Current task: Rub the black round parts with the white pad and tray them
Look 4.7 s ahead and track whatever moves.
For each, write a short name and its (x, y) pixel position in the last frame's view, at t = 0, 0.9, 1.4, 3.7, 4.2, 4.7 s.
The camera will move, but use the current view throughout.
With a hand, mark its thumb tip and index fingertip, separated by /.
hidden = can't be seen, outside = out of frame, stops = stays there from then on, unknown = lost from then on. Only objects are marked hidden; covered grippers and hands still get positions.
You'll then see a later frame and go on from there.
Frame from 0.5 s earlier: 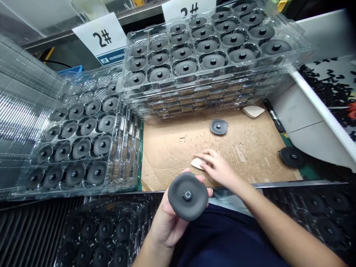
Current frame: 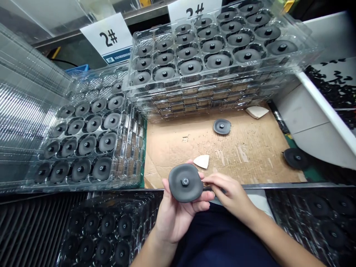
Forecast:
black round part: (185, 182) (199, 186) (198, 190) hidden hidden hidden
left hand: (167, 177)/(189, 163) (205, 198)/(181, 161) (207, 201)/(186, 160) unknown
right hand: (211, 183)/(201, 183) (214, 191)/(204, 173) (205, 192)/(198, 186) (222, 149)/(213, 148) unknown

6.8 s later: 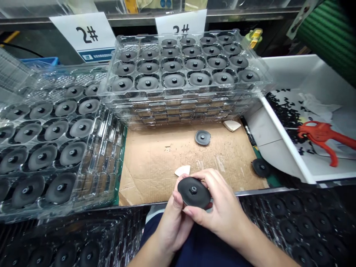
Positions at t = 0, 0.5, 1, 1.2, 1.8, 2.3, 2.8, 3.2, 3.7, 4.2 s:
black round part: (202, 137) (202, 137) (202, 137) (202, 137) (202, 137) (218, 152) (212, 179) (184, 195) (168, 190) (157, 171)
black round part: (194, 191) (218, 184) (241, 184) (245, 184) (266, 167) (257, 163) stops
left hand: (174, 188)/(192, 172) (202, 187)/(205, 178) (234, 180)/(235, 185) (236, 174)/(239, 185) (221, 150)/(212, 139) (225, 163)/(208, 129) (219, 200)/(200, 155) (169, 183)/(185, 181) (149, 184)/(172, 171) (142, 171)/(155, 161)
right hand: (180, 209)/(188, 182) (212, 195)/(217, 171) (232, 191)/(244, 171) (242, 197)/(251, 170) (259, 174)/(272, 163) (253, 171)/(268, 163) (229, 173)/(212, 173) (189, 176)/(182, 191) (152, 176)/(160, 183) (180, 173)/(178, 168)

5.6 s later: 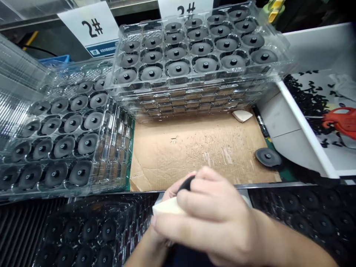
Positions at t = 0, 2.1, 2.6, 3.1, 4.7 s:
white wedge-shaped pad: (167, 209) (212, 175) (211, 180) hidden (191, 163)
black round part: (186, 185) (201, 189) (199, 195) (195, 198) (193, 193)
left hand: (184, 199)/(195, 176) (187, 194)/(200, 168) (192, 197)/(200, 174) (188, 200)/(197, 172) (191, 195)/(194, 172)
right hand: (189, 198)/(170, 197) (213, 175)/(202, 169) (211, 179)/(192, 186) (217, 199)/(191, 197) (203, 168)/(185, 171)

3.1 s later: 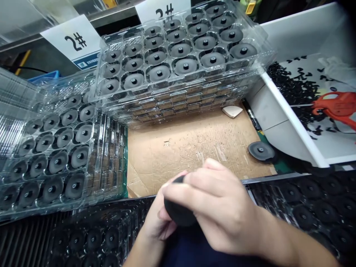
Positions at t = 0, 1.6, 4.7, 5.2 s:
white wedge-shaped pad: hidden (169, 171) hidden (201, 158)
black round part: (181, 203) (178, 198) (177, 205) (174, 173)
left hand: (170, 207)/(185, 175) (173, 202)/(181, 176) (166, 202)/(180, 174) (159, 177)/(176, 163)
right hand: (191, 206)/(170, 205) (181, 174)/(166, 178) (175, 184)/(159, 188) (197, 164)/(198, 149)

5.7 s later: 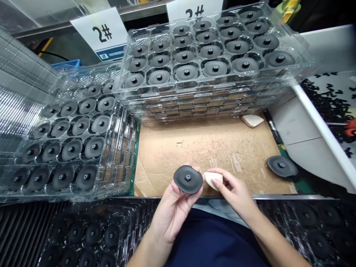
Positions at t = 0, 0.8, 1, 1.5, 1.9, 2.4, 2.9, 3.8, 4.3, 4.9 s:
white wedge-shaped pad: (213, 179) (194, 221) (183, 214) (204, 189) (171, 230) (201, 179) (166, 204) (186, 215) (183, 182) (200, 163)
black round part: (188, 179) (191, 200) (190, 200) (190, 199) (190, 198) (184, 204) (182, 207) (179, 196) (184, 200) (180, 203)
left hand: (178, 180)/(188, 168) (195, 208)/(190, 176) (197, 207)/(192, 181) unknown
right hand: (214, 177)/(210, 171) (193, 212)/(177, 213) (196, 218)/(177, 215) (219, 210)/(200, 205) (194, 220)/(173, 221) (205, 180)/(198, 178) (187, 201)/(170, 197) (180, 213)/(164, 209) (201, 199)/(182, 196) (197, 164)/(189, 161)

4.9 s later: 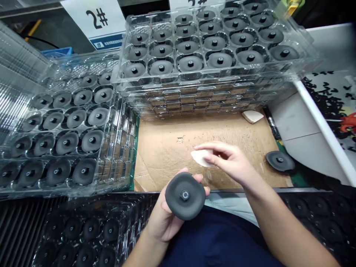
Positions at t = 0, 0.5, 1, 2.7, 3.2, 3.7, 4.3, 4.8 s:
white wedge-shaped pad: (202, 157) (195, 161) stops
black round part: (185, 196) (202, 189) (200, 196) hidden hidden (56, 81) stops
black round part: hidden hidden hidden outside outside (284, 98) (204, 198) (200, 192)
left hand: (178, 201)/(188, 172) (204, 211)/(168, 167) (216, 232)/(176, 176) unknown
right hand: (199, 158)/(190, 155) (212, 172)/(203, 170) (216, 219)/(209, 210) unknown

